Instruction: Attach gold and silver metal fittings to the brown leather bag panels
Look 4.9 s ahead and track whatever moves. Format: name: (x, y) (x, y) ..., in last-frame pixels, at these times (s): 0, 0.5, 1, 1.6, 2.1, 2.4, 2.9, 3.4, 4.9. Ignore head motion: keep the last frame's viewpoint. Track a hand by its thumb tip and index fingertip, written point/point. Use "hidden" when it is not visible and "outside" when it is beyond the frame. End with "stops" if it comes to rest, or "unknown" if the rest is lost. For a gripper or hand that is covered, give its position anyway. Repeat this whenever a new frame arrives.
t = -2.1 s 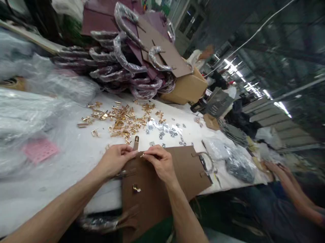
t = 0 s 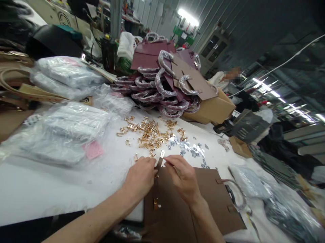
brown leather bag panel: (189, 202) (185, 210) (185, 210) (187, 189) (185, 187) (186, 187) (185, 187) (185, 186) outside
gold metal strap fitting: (136, 157) (135, 161) (170, 159) (168, 203) (156, 195) (157, 197) (155, 198) (154, 200) hidden
left hand: (154, 170)/(156, 168) (126, 213)/(135, 209) unknown
right hand: (165, 166)/(159, 159) (139, 162)/(137, 162) (169, 165)/(166, 156) (170, 208)/(169, 205) (162, 198)/(161, 194) (161, 200)/(162, 198) (163, 202)/(157, 201) (160, 205)/(155, 200) outside

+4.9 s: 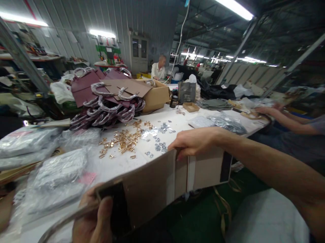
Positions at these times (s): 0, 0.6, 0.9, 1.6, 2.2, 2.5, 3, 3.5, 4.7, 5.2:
brown leather bag panel: (175, 177) (160, 180) (158, 181) (154, 177) (147, 186) (144, 183) (143, 183) (142, 184) (146, 178) (149, 172)
square silver backing plate: hidden hidden hidden (157, 144) (123, 166) (124, 170) (125, 172) (126, 173) (128, 172) (132, 171)
left hand: (111, 194)/(112, 184) (124, 165)/(121, 175) (123, 165)/(118, 172) (122, 171)/(122, 167) (129, 179)/(123, 165) (129, 180)/(124, 167) (130, 180)/(124, 170) (130, 180)/(124, 171) (130, 180)/(130, 165) unknown
right hand: (176, 156)/(177, 150) (160, 167)/(157, 161) (158, 169)/(157, 158) (157, 146)/(156, 145) (123, 166)/(120, 168) (121, 169)/(121, 171) (122, 171)/(121, 173) (123, 172)/(123, 173) (127, 170)/(128, 169) (141, 154)/(138, 151)

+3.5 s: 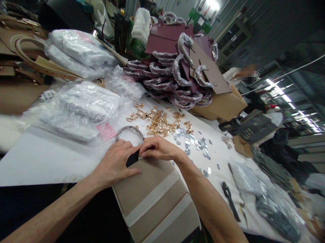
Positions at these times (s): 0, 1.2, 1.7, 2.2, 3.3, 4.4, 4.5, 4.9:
brown leather bag panel: (157, 201) (153, 191) (160, 187) (167, 182) (157, 192) (167, 184) (169, 182) (162, 188)
square silver backing plate: (140, 157) (144, 158) (147, 159) stops
small silver backing plate: hidden hidden hidden (194, 137) (178, 151) (165, 153) stops
left hand: (140, 170)/(140, 155) (139, 169)/(149, 153) unknown
right hand: (141, 157)/(140, 158) (146, 158)/(147, 158) (175, 158)/(174, 151) (194, 138)/(192, 137) (179, 152)/(176, 148) (177, 147)/(175, 144) (194, 141)/(190, 139) (197, 137)/(196, 136)

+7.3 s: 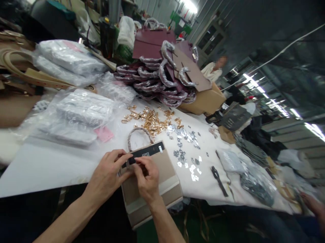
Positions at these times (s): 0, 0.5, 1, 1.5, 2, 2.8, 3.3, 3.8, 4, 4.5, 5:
brown leather bag panel: (151, 186) (157, 181) (158, 179) (156, 179) (156, 180) (156, 180) (155, 183) (153, 185) stops
dark metal chisel tool: (219, 181) (219, 179) (224, 165) (178, 154) (173, 151) (168, 142) (172, 147) (185, 156) (173, 161) (167, 163) (169, 154)
left hand: (129, 169)/(132, 156) (143, 171)/(166, 155) (158, 164)/(164, 152) (160, 164)/(163, 157) (160, 164)/(165, 156) (160, 162)/(162, 156) (160, 163)/(162, 158) (150, 162)/(150, 151) (149, 161)/(150, 153) (146, 159)/(148, 153) (146, 159)/(147, 154)
right hand: (138, 165)/(136, 161) (225, 173)/(225, 169) (230, 162)/(224, 161) (191, 140)/(186, 151) (176, 136)/(173, 147) (169, 129)/(171, 140) (178, 135)/(178, 146) (194, 147)/(190, 156) (181, 150)/(176, 161) (177, 152)/(168, 163) (169, 140)/(166, 153)

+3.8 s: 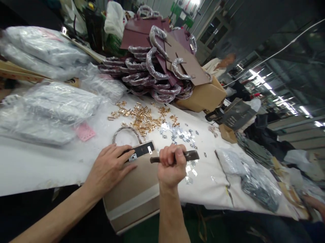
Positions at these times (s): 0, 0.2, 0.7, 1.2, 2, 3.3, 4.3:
dark metal chisel tool: (175, 157) (159, 164) (149, 166) (146, 156) (148, 163) (127, 157) (123, 164)
left hand: (134, 164)/(135, 152) (133, 163)/(135, 153) (129, 161)/(133, 154) (130, 161)/(131, 155) (129, 164)/(130, 156) (127, 167)/(130, 155) (129, 166)/(127, 155)
right hand: (179, 148)/(175, 159) (164, 152)/(160, 165) (160, 154)/(151, 166) (151, 140)/(148, 154) (147, 146)/(146, 161) (137, 145)/(134, 158) (132, 147)/(133, 161)

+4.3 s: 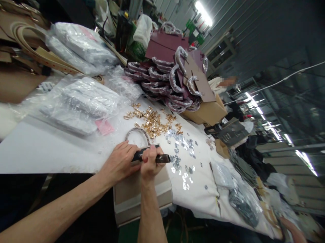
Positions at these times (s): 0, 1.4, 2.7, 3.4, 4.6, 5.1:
brown leather bag panel: (142, 188) (143, 182) (149, 190) (151, 190) (149, 190) (149, 189)
dark metal chisel tool: (154, 159) (127, 182) (162, 167) (160, 182) (155, 173) (148, 161)
left hand: (141, 163)/(141, 152) (120, 164)/(129, 155) (136, 166)/(139, 158) (136, 165)/(138, 161) (131, 173)/(138, 163) (131, 172)/(137, 164)
right hand: (154, 146)/(152, 158) (121, 173)/(119, 177) (176, 161)/(168, 169) (168, 176)/(161, 186) (159, 161)/(155, 174) (146, 148)/(147, 162)

